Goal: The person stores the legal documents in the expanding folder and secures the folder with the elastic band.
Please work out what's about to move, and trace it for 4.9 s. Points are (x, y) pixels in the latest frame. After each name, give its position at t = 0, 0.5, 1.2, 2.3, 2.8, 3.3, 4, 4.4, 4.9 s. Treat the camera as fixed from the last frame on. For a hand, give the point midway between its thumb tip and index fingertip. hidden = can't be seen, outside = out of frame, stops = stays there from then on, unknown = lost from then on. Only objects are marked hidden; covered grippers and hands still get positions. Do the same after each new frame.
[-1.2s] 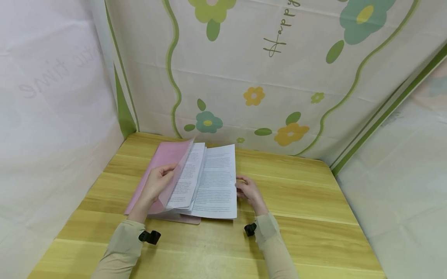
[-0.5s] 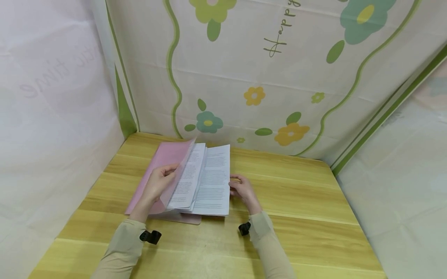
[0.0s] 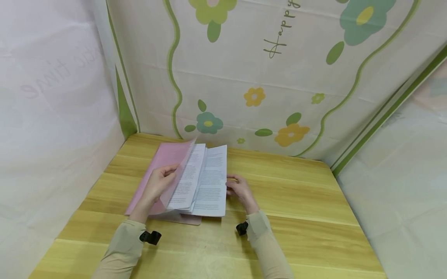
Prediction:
printed white document: (210, 181) (208, 181) (204, 182) (203, 181) (202, 182) (200, 182) hidden hidden hidden
left hand: (175, 170) (175, 170) (174, 170) (174, 170) (174, 170) (174, 170) (176, 171) (179, 173) (191, 179)
right hand: (226, 180) (219, 180) (212, 180) (206, 180) (203, 181) (201, 182) (202, 181) (204, 181) (217, 179)

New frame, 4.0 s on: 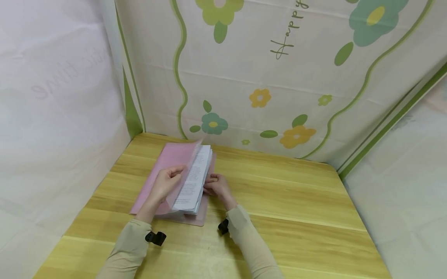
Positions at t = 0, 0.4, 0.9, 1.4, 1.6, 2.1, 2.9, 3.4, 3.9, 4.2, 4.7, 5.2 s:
pink expanding folder: (172, 181) (173, 181) (175, 181) (176, 181) (176, 181) (176, 181) (180, 181) (192, 185) (200, 187) stops
left hand: (181, 172) (183, 173) (195, 180) (200, 194) (202, 200) (200, 200) (187, 190) (198, 194) (206, 198) (199, 193) stops
right hand: (206, 182) (208, 182) (221, 180) (227, 182) (227, 182) (226, 184) (222, 186) (221, 184) (221, 190) (221, 190) (216, 189) (215, 186)

